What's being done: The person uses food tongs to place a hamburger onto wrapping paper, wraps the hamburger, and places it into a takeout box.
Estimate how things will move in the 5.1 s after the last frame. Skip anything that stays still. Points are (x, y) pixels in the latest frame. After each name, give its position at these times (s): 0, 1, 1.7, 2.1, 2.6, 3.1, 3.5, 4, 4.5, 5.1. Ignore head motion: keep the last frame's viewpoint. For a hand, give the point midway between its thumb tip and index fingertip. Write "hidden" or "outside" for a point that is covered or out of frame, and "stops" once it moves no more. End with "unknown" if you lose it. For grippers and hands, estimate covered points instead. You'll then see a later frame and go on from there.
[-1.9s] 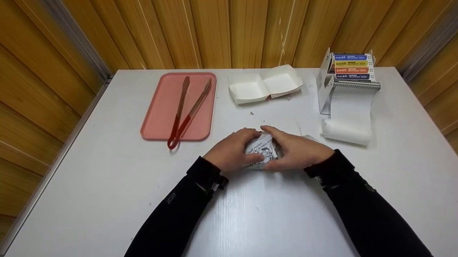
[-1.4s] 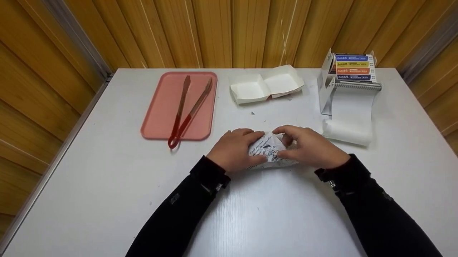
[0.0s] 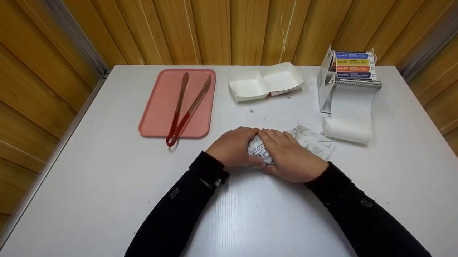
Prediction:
hamburger in printed wrapping paper: (262, 148) (270, 147) (273, 146) (272, 146) (271, 143) (267, 141) (263, 140) (260, 139) stops
left hand: (267, 149) (276, 170) (279, 170) (279, 170) (272, 162) (273, 161) (274, 161) (275, 161) (273, 143) (267, 141)
right hand: (264, 152) (291, 129) (311, 139) (310, 134) (303, 133) (290, 126) (290, 113) (281, 124) (274, 136) (270, 137)

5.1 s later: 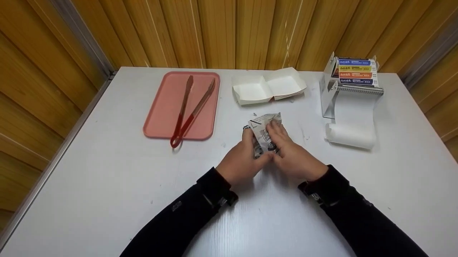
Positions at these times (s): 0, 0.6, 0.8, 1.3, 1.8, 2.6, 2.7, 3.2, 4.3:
left hand: (270, 144) (250, 129) (249, 130) (248, 132) (246, 133) (274, 157) (273, 160) (275, 166) (276, 169)
right hand: (273, 140) (268, 137) (271, 136) (266, 145) (264, 152) (267, 151) (267, 151) (271, 152) (367, 103)

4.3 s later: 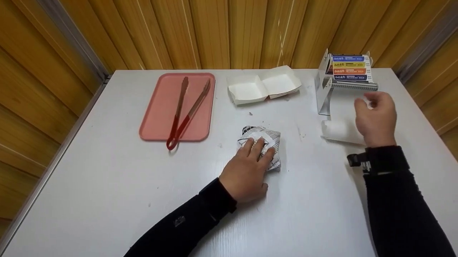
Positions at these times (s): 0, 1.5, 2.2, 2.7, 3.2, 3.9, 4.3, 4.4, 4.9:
right hand: (361, 99) (365, 114) (366, 114) (369, 114) (369, 114) (367, 116) (376, 84) (369, 81) (353, 81)

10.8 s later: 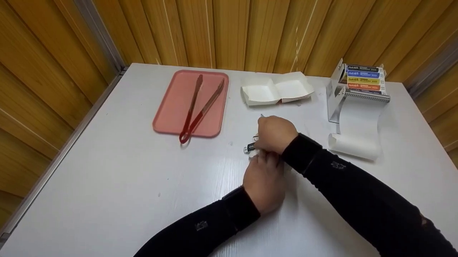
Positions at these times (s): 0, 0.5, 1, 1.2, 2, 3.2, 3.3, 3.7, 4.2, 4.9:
hamburger in printed wrapping paper: (270, 151) (269, 147) (271, 146) (273, 148) (271, 148) (282, 148) (282, 148) (286, 150) (290, 151) (298, 157)
white clamshell takeout box: (277, 90) (277, 90) (277, 90) (277, 90) (277, 90) (280, 92) (281, 95) (270, 102) (267, 104) (259, 112)
black sticker label: (255, 146) (261, 144) (263, 141) (268, 140) (272, 145) (284, 142) (284, 142) (288, 144) (289, 145) (296, 147)
left hand: (284, 168) (283, 170) (280, 159) (271, 149) (271, 146) (260, 116) (260, 117) (266, 117) (249, 128) (250, 144)
right hand: (265, 142) (277, 135) (277, 134) (278, 135) (276, 155) (291, 152) (292, 152) (294, 153) (296, 153) (302, 160)

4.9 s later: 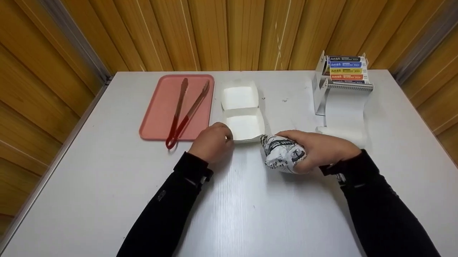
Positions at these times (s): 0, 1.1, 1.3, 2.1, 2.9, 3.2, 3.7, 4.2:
hamburger in printed wrapping paper: (284, 153) (260, 134) (259, 136) (257, 140) stops
white clamshell takeout box: (242, 111) (259, 126) (259, 127) (259, 126) (257, 126) stops
black sticker label: (281, 143) (260, 128) (259, 129) (255, 135) (252, 138) (252, 139) (252, 138) (250, 135)
left hand: (236, 145) (247, 163) (248, 160) (249, 147) (256, 144) (258, 145) (256, 143) (257, 138)
right hand: (288, 156) (267, 137) (267, 139) (264, 143) (264, 146) (269, 146) (269, 145) (267, 140)

